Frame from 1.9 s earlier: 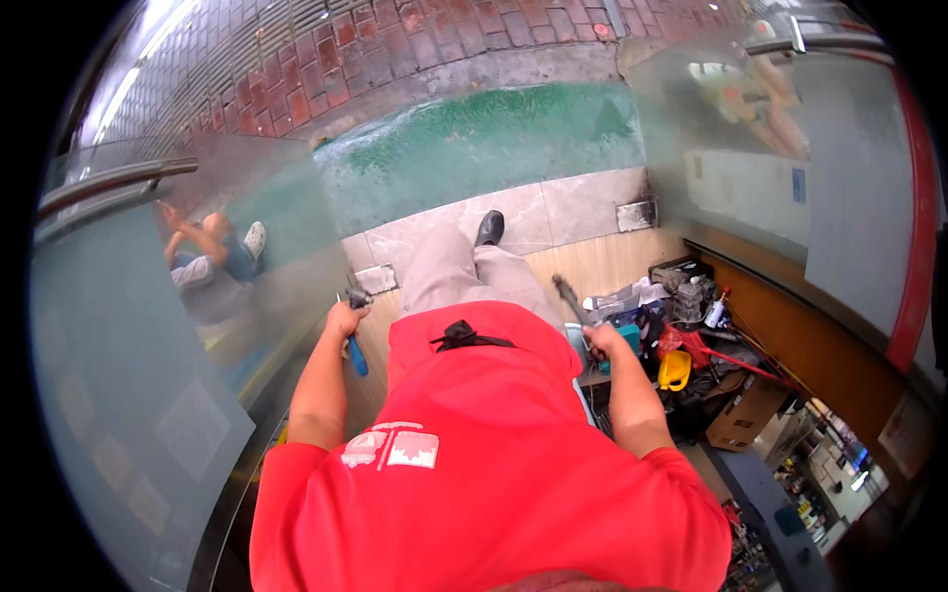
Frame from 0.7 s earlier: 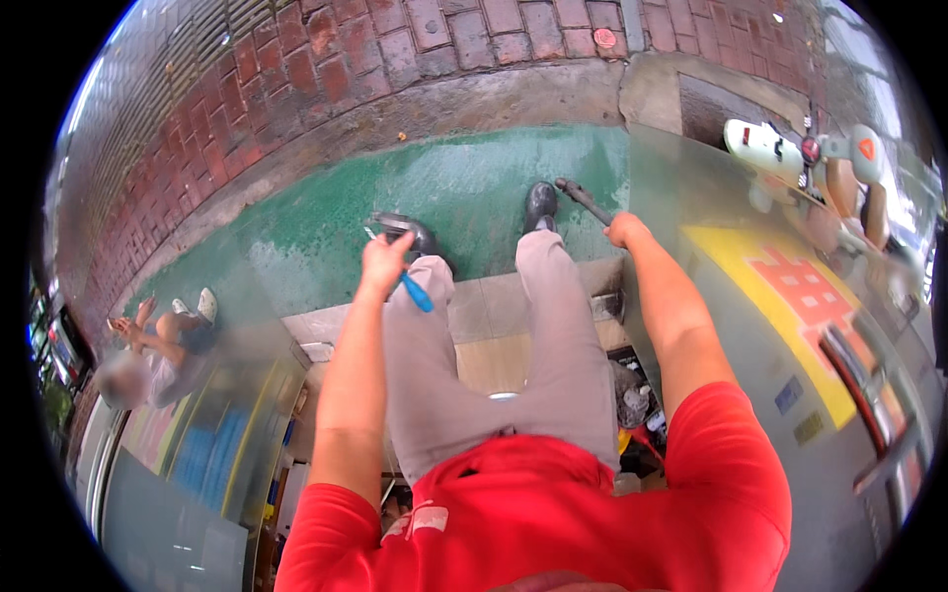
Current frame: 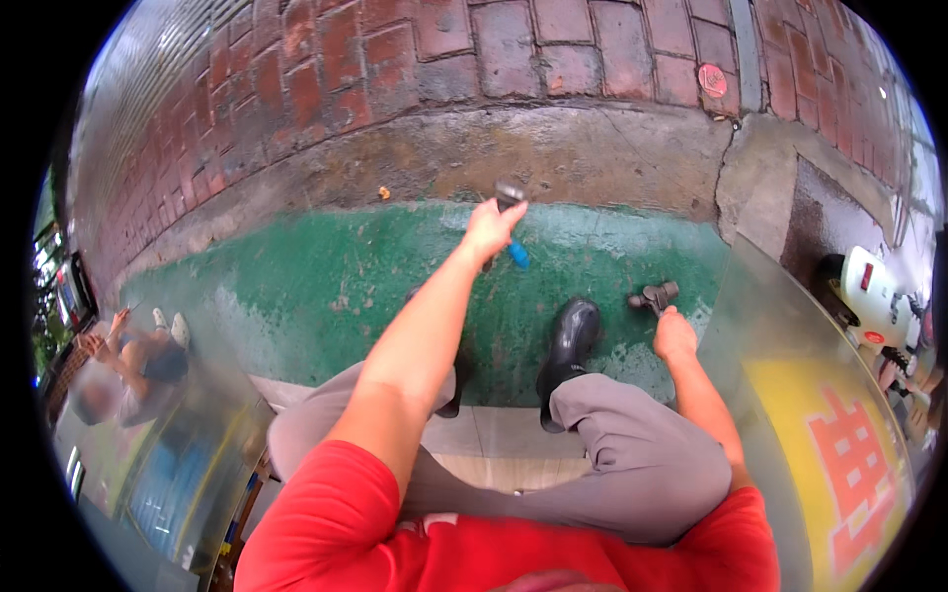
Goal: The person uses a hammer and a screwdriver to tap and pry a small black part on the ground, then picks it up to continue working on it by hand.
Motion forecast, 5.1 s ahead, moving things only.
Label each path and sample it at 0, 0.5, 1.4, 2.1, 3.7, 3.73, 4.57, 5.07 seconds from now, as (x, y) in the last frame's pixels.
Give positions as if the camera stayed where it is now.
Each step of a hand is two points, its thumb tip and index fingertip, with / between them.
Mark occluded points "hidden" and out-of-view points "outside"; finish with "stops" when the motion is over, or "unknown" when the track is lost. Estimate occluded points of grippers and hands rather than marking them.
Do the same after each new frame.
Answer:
ball-peen hammer: (659, 311) (663, 269) (635, 257) (635, 257) hidden hidden (643, 255) (643, 256)
blue-handled screwdriver: (512, 247) (531, 218) (559, 130) (577, 131) (571, 149) (560, 137) (487, 31) (480, 36)
small black part with stem (ignition coil): (508, 200) (532, 167) (440, 184) (494, 157) (500, 91) stops
left hand: (527, 206)/(512, 218) (547, 181)/(537, 181) (455, 193)/(436, 190) (500, 168)/(483, 161) (569, 158)/(564, 141) (558, 145)/(553, 130) (491, 44)/(499, 29) (493, 47)/(491, 34)
right hand: (667, 329)/(672, 319) (644, 277)/(654, 271) (606, 164)/(614, 136) (595, 151)/(605, 136) (585, 176)/(601, 141) (597, 185)/(615, 151) (638, 270)/(651, 258) (639, 270)/(651, 259)

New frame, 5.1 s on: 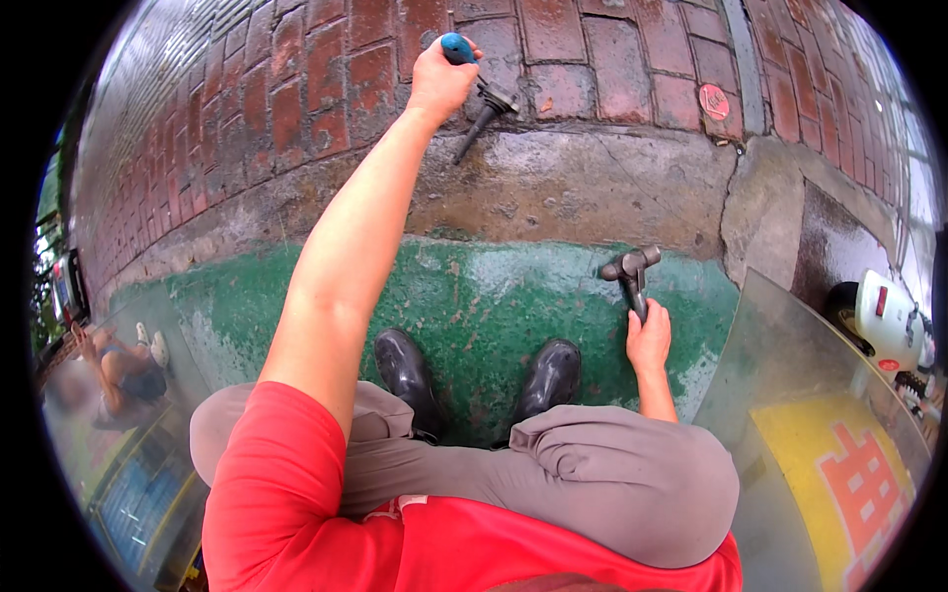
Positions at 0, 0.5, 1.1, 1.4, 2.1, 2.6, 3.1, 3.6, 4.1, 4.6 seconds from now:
ball-peen hammer: (638, 299) (638, 301) (638, 301) (637, 298) (544, 2) (617, 126) (635, 158) (655, 171) (503, 20) (509, 27)
blue-handled screwdriver: (461, 53) (459, 57) (458, 62) (463, 57) (470, 57) (470, 54) (471, 51) (474, 52) (485, 51) (475, 53)
left hand: (476, 65)/(474, 51) (475, 68)/(470, 53) (474, 70)/(469, 58) (479, 67)/(475, 55) (486, 66)/(477, 58) (484, 65)/(480, 54) (491, 62)/(485, 48) (492, 65)/(490, 57) stops
right hand: (634, 315)/(647, 302) (634, 315)/(647, 302) (634, 314)/(648, 301) (636, 312)/(646, 296) (531, 40)/(551, 1) outside (496, 2)/outside (516, 13)/outside (528, 35)/(543, 20) (531, 44)/(546, 25)

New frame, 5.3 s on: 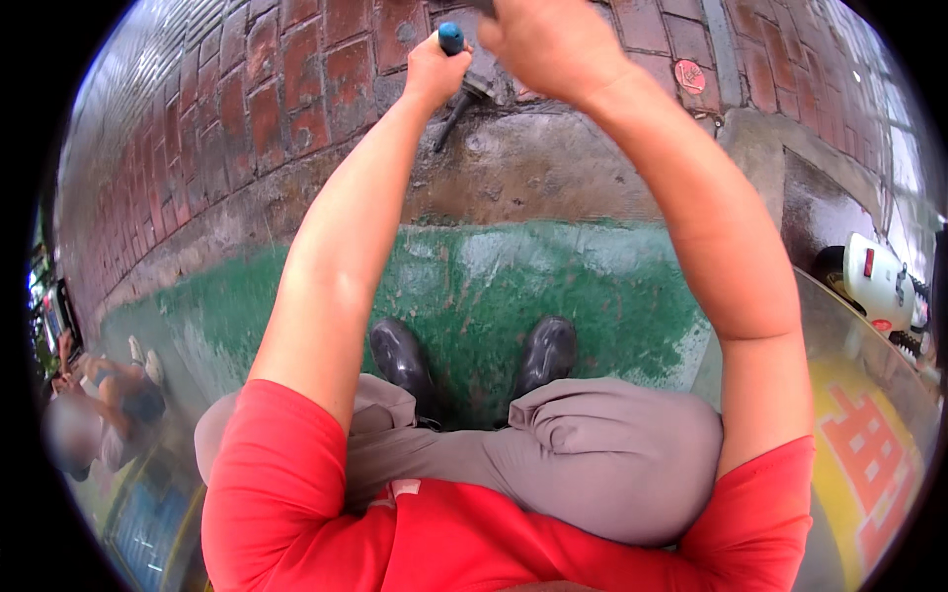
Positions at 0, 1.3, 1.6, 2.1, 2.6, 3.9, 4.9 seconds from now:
ball-peen hammer: (486, 7) (603, 159) (574, 167) (603, 180) stops
blue-handled screwdriver: (450, 41) (468, 62) (493, 94) (523, 120) (515, 151) (534, 131) (501, 71)
small black part with stem (ignition coil): (464, 104) (464, 104) (466, 103) (469, 103) (455, 136) (473, 121) (471, 110)
left hand: (466, 53)/(464, 46) (475, 67)/(470, 58) (492, 95)/(495, 81) (484, 134)/(441, 101) (476, 145)/(457, 141) (484, 135)/(460, 125) (488, 120)/(465, 100)
right hand: (494, 24)/(512, 7) (615, 167)/(617, 161) (571, 146)/(576, 136) (533, 138)/(538, 125) (533, 170)/(535, 150) (550, 139)/(555, 126) (510, 65)/(513, 49)

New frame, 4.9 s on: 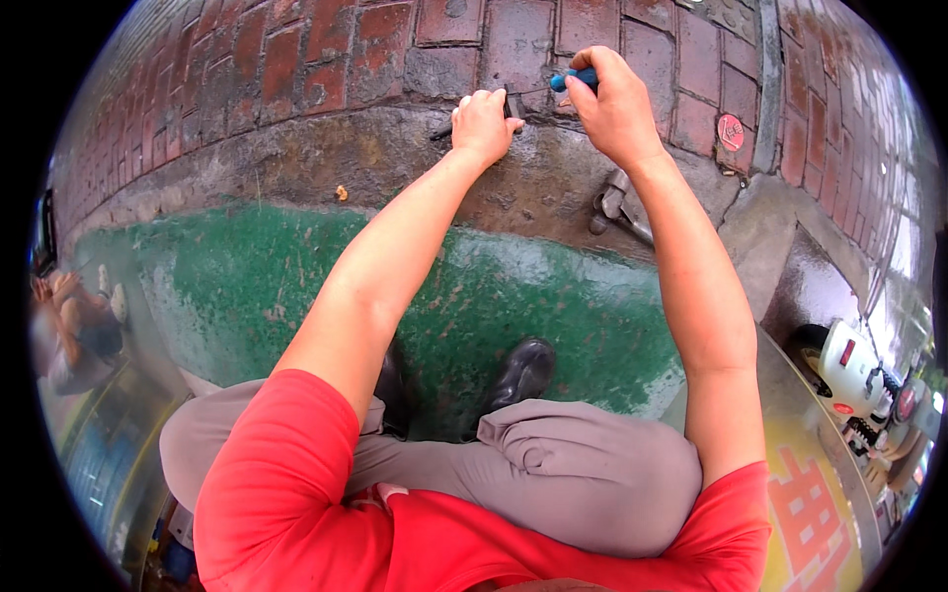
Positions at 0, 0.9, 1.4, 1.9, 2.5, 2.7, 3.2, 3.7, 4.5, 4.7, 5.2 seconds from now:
ball-peen hammer: (635, 226) (635, 226) (635, 226) (635, 226) (635, 226) (635, 226) (636, 225) (630, 197) (757, 327) (593, 84) (590, 113)
blue-handled screwdriver: (558, 83) (544, 82) (545, 80) (542, 79) (536, 50) (512, 48) (481, 51) (485, 48) (485, 53) (480, 43) hidden
small black part with stem (ignition coil): (507, 110) (507, 108) (507, 107) (509, 106) (525, 155) stops
left hand: (519, 122)/(500, 95) (517, 118)/(500, 102) (517, 120)/(501, 93) (518, 120)/(501, 93) (548, 62)/(551, 47) (523, 66)/(521, 56) (504, 58)/(493, 53) (509, 54)/(487, 47) (507, 60)/(486, 55) stops
right hand: (571, 80)/(578, 63) (555, 82)/(555, 62) (555, 76)/(558, 58) (548, 75)/(552, 57) (546, 54)/(550, 29) (614, 89)/(623, 65) (647, 241)/(654, 226) (617, 208)/(633, 202) outside/(638, 14) (541, 90)/(565, 82) (530, 91)/(551, 80)

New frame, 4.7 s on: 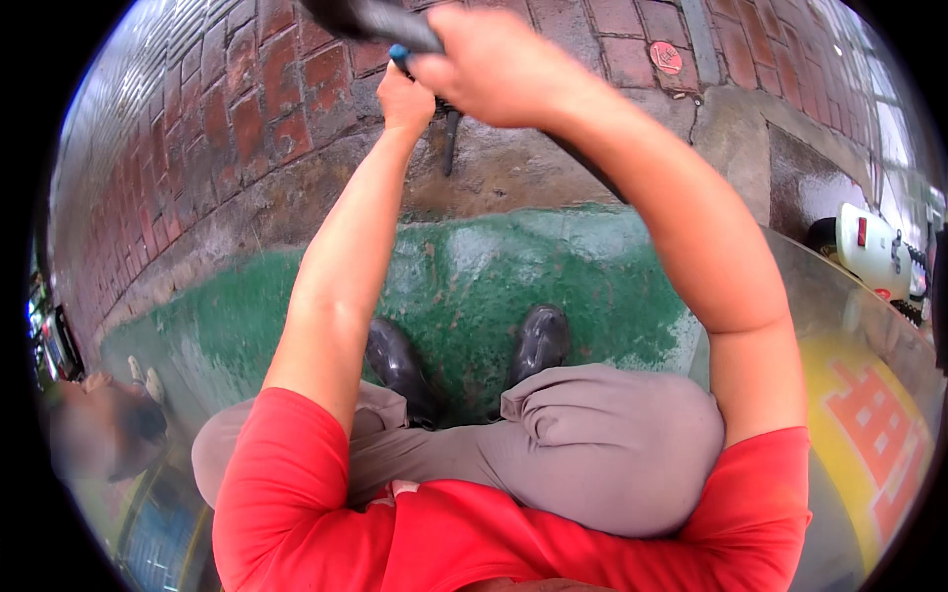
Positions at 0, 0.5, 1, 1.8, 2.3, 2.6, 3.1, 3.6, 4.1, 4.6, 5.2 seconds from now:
ball-peen hammer: (422, 36) (435, 54) (437, 68) (441, 75) (469, 81) (461, 92) (572, 131) (600, 159) (589, 197) stops
blue-handled screwdriver: (401, 59) hidden hidden hidden (415, 87) (407, 92) (395, 102) (367, 108) (482, 159) (511, 121) (498, 116)
left hand: (431, 67)/(415, 63) (432, 67)/(416, 63) (427, 77)/(416, 72) (428, 80)/(415, 71) (438, 85)/(427, 81) (434, 90)/(424, 81) (419, 92)/(409, 92) (383, 95)/(376, 95) (502, 158)/(492, 142) (489, 163)/(459, 146) (456, 171)/(452, 164)
right hand: (423, 66)/(447, 54) (415, 70)/(436, 57) (416, 86)/(440, 79) (418, 98)/(445, 82) (447, 104)/(472, 95) (437, 115)/(464, 102) (582, 148)/(592, 145) (604, 178)/(617, 168) (500, 173)/(472, 136) (529, 135)/(533, 115) (511, 121)/(517, 106)

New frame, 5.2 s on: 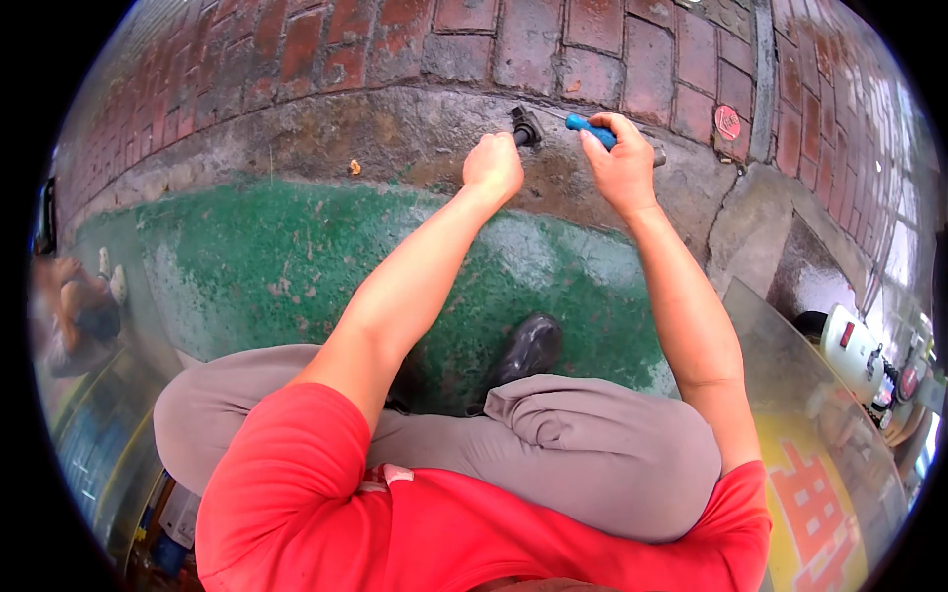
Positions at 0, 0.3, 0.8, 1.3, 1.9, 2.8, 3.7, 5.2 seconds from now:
ball-peen hammer: (658, 158) (658, 158) (658, 158) (658, 158) (658, 158) (644, 203) (650, 193) (616, 175)
blue-handled screwdriver: (575, 123) (583, 143) (613, 147) (594, 160) (510, 76) (446, 67) (483, 105) (487, 94)
small black part with stem (ignition coil): (521, 135) (525, 144) (538, 174) (532, 189) (532, 188) (477, 135) stops
left hand: (505, 158)/(502, 150) (519, 172)/(516, 165) (548, 213)/(540, 185) (526, 149)/(518, 124) (514, 87)/(517, 58) (442, 84)/(446, 18) (483, 117)/(490, 101) (491, 105)/(503, 92)
right hand: (585, 133)/(596, 120) (599, 140)/(607, 134) (619, 149)/(631, 137) (601, 161)/(610, 139) (559, 161)/(578, 160) (635, 208)/(659, 208) (634, 198)/(641, 204) (595, 189)/(609, 189)

